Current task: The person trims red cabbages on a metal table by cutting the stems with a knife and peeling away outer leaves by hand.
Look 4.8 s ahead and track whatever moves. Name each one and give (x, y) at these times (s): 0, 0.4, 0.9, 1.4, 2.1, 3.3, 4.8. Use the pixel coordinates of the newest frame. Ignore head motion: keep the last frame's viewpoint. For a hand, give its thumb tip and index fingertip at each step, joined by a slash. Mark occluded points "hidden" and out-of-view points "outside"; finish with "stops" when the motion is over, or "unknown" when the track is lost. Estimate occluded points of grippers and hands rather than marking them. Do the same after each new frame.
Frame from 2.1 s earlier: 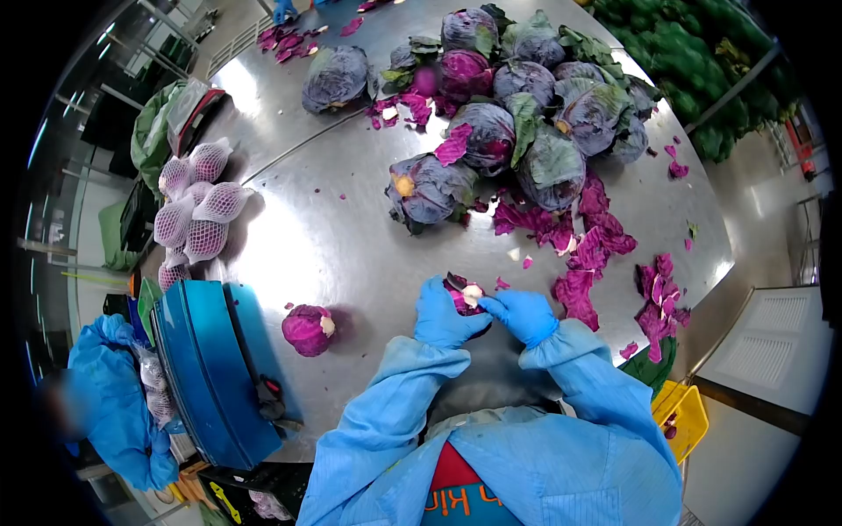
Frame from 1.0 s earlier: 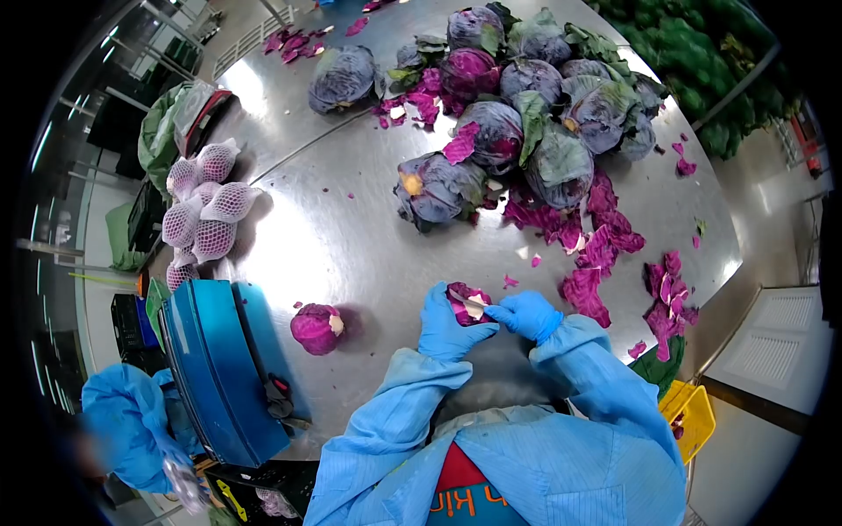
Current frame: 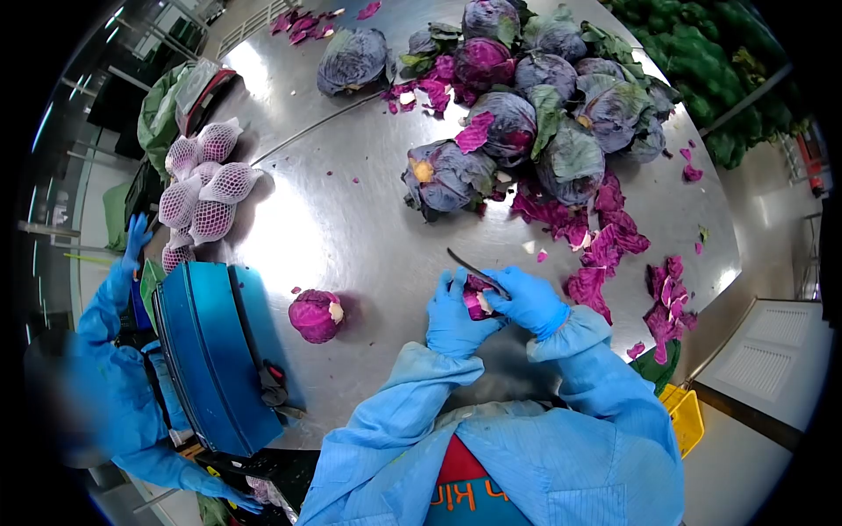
peeled red cabbage: (479, 299) (476, 310) (461, 310) (464, 310) (462, 325) (450, 341) (417, 330)
trimming knife: (482, 276) (500, 256) (489, 274) (476, 294) hidden hidden hidden
left hand: (501, 321)/(460, 270) (491, 337)/(459, 282) (484, 334)/(445, 287) (482, 330)/(446, 285) (478, 356)/(446, 295) (456, 363)/(418, 299) (389, 324)/(412, 315)
right hand: (485, 299)/(488, 286) (499, 278)/(505, 270) (486, 325)/(489, 280) (482, 314)/(474, 285) (506, 302)/(511, 285) (447, 318)/(439, 304) (480, 306)/(477, 296)

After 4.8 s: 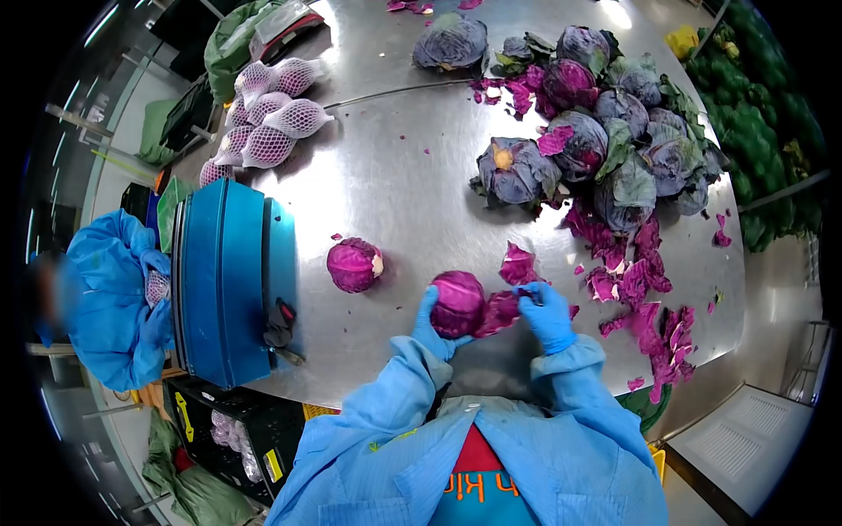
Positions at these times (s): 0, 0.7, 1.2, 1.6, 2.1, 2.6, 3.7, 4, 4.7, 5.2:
peeled red cabbage: (457, 304) (476, 311) (503, 320) (503, 316) (506, 313) (504, 311) (487, 317) (493, 322) (494, 325) (486, 321)
trimming knife: hidden (589, 282) (549, 305) (512, 324) (510, 310) (513, 303) (602, 281) hidden hidden hidden
pile of purple leaf scraps: (638, 322) (631, 321) (658, 368) (650, 376) stops
left hand: (435, 289)/(453, 290) (488, 327)/(455, 287) (511, 346)/(486, 290) (513, 341)/(486, 288) (515, 339)/(487, 285) (516, 335)/(489, 287) (501, 337)/(478, 289) (496, 350)/(490, 290) (494, 350)/(496, 295) (495, 338)/(472, 290)
right hand: (520, 297)/(519, 287) (573, 273)/(584, 257) (646, 353)/(652, 344) (517, 338)/(527, 344) (516, 324)/(528, 335) (514, 319)/(527, 327) (591, 299)/(604, 284) (530, 320)/(531, 293) (506, 337)/(513, 321) (586, 321)/(602, 298)

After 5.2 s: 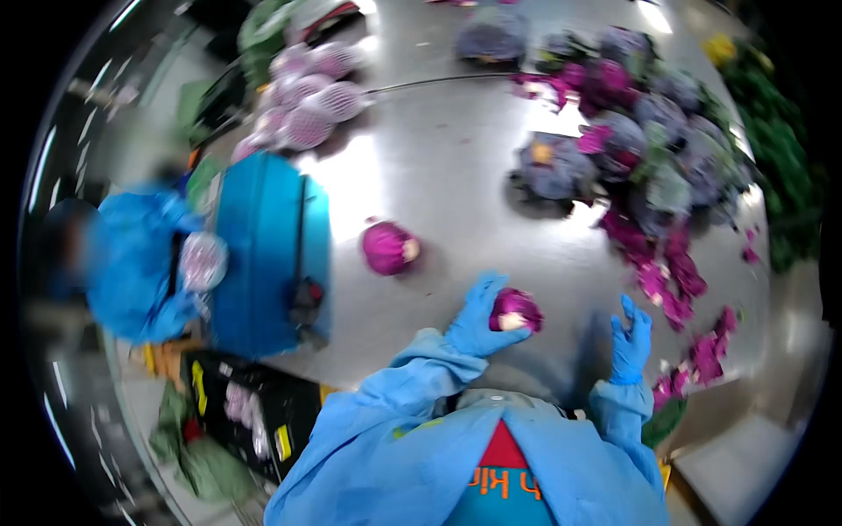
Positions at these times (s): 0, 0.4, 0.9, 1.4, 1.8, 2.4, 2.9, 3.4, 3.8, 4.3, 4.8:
peeled red cabbage: (514, 313) (500, 317) (501, 318) (505, 313) (499, 309) (485, 312) (509, 303) (501, 309) (500, 299) (510, 300) (519, 301)
trimming knife: hidden (549, 309) (551, 309) (540, 323) (515, 328) (532, 311) (546, 296) (531, 298) (547, 287) (530, 301) (549, 304)
left hand: (522, 331)/(503, 281) (324, 349)/(313, 350) (320, 317)/(308, 320) (461, 324)/(418, 303) (491, 303)/(460, 286) (467, 305)/(474, 289) (507, 311)/(483, 275) (504, 306)/(492, 290) (500, 298)/(478, 281) (507, 300)/(491, 280) (507, 299)/(507, 279)
right hand: (612, 322)/(629, 300) (531, 333)/(538, 302) (539, 330)/(536, 309) (536, 331)/(537, 315) (520, 347)/(519, 338) (582, 320)/(578, 306) (525, 312)/(525, 300) (518, 320)/(529, 302) (523, 304)/(526, 287) (531, 309)/(540, 285) (531, 313)/(540, 281)

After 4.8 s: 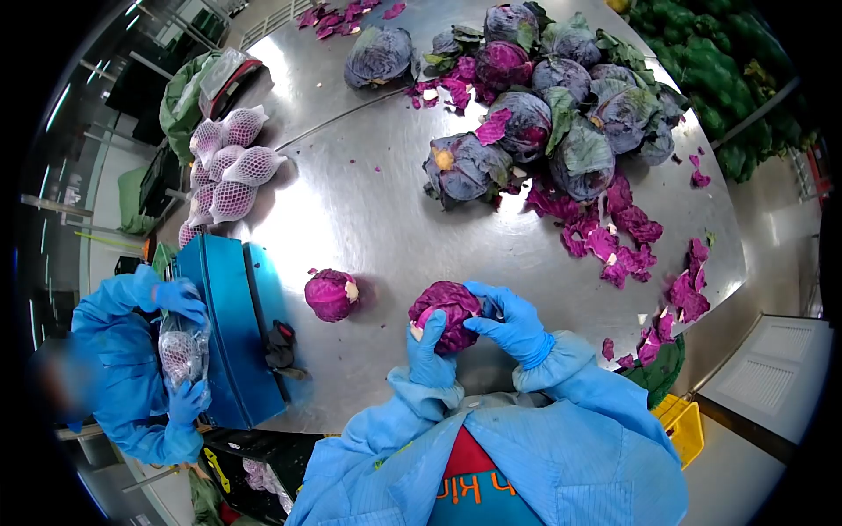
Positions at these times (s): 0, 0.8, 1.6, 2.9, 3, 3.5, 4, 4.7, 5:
peeled red cabbage: (445, 317) (452, 318) (454, 300) (280, 182) (278, 187) (265, 196) stops
peeled red cabbage: (331, 295) (331, 295) (331, 295) (331, 295) (331, 295) (331, 295) (390, 314) (502, 345) (499, 325)
trimming knife: (487, 306) (529, 254) (600, 242) (541, 283) (538, 285) (539, 281) (534, 281) (540, 323) (538, 310)
left hand: (440, 315)/(439, 294) (428, 318)/(445, 299) (469, 328)/(431, 273) (300, 185)/(279, 164) (291, 187)/(265, 172) (277, 201)/(253, 194) (380, 346)/(365, 329) (489, 335)/(494, 314) (492, 331)/(472, 299)
right hand: (470, 321)/(471, 287) (507, 283)/(518, 248) (595, 288)/(597, 270) (525, 303)/(533, 279) (526, 303)/(531, 281) (526, 299)/(525, 286) (524, 294)/(518, 290) (526, 330)/(514, 323) (524, 325)/(518, 304)

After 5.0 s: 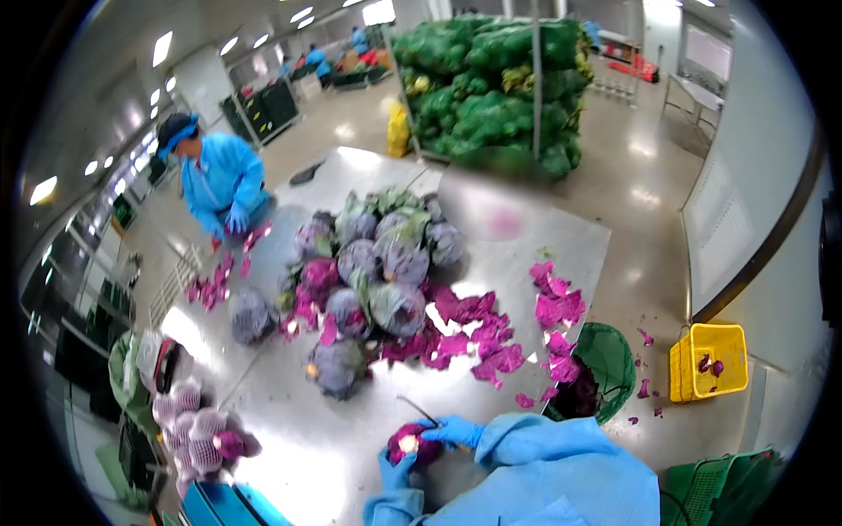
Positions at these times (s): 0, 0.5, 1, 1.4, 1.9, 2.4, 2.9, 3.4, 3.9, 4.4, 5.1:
peeled red cabbage: (413, 446) (413, 448) (401, 442) (374, 447) (369, 437) (408, 448) (412, 441) (410, 438) (413, 435) (416, 435) (404, 436)
trimming knife: (429, 419) (429, 407) (423, 425) (437, 332) (432, 367) (427, 404) (421, 441) (412, 431) (417, 425) (403, 418) (402, 422)
left hand: (413, 453)/(392, 442) (428, 460)/(387, 440) (403, 446)/(382, 447) (344, 450)/(367, 438) (339, 446)/(372, 430) (423, 451)/(387, 440) (434, 450)/(390, 433) (430, 444)/(392, 431) (432, 442)/(390, 429) (435, 444)/(391, 428) (432, 434)/(392, 416)
right hand: (422, 435)/(416, 425) (430, 421)/(428, 422) (413, 436)/(408, 422) (448, 358)/(434, 344) (575, 361)/(571, 342) (445, 416)/(451, 431) (428, 446)/(445, 443) (416, 432)/(439, 441) (423, 429)/(437, 438) (415, 433)/(416, 423) (424, 424)/(428, 420)

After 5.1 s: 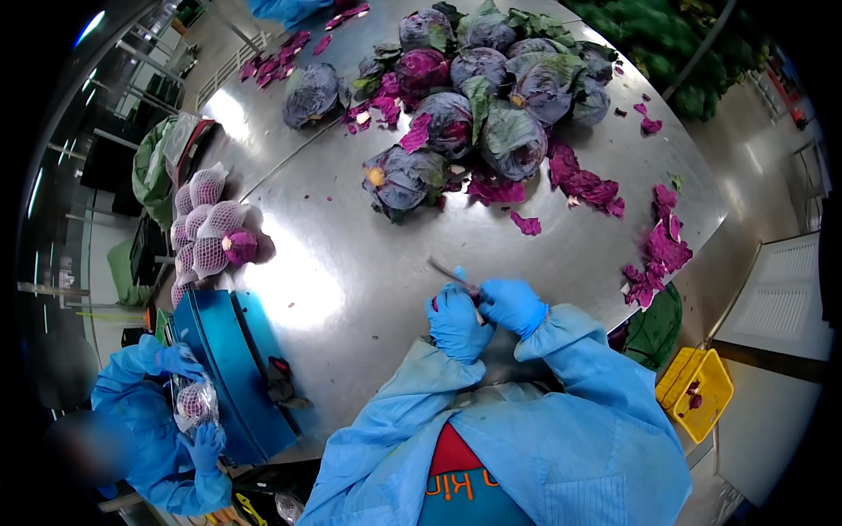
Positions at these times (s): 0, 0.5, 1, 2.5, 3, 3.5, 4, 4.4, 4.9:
peeled red cabbage: (458, 302) (446, 318) (452, 316) (461, 305) (439, 309) (432, 321) (443, 323) (428, 334) (398, 311)
trimming knife: (462, 283) (461, 290) (460, 299) hidden hidden hidden (483, 288) (452, 278) (414, 265)
purple cabbage leaf: hidden hidden hidden hidden (479, 299) (480, 302) (480, 306) (478, 239) (471, 194)
left hand: (492, 315)/(459, 275) (462, 342)/(432, 287) (464, 336)/(443, 287) (471, 331)/(443, 277) (455, 334)/(414, 283) (457, 343)/(417, 302) (459, 345)/(413, 297) (440, 365)/(410, 309) (411, 339)/(369, 288)
right hand: (486, 296)/(491, 292) (509, 291)/(505, 272) (466, 327)/(464, 306) (468, 309)/(465, 294) (485, 302)/(491, 291) (450, 336)/(452, 297) (471, 314)/(471, 304) (496, 250)/(499, 223) (420, 299)/(413, 283)

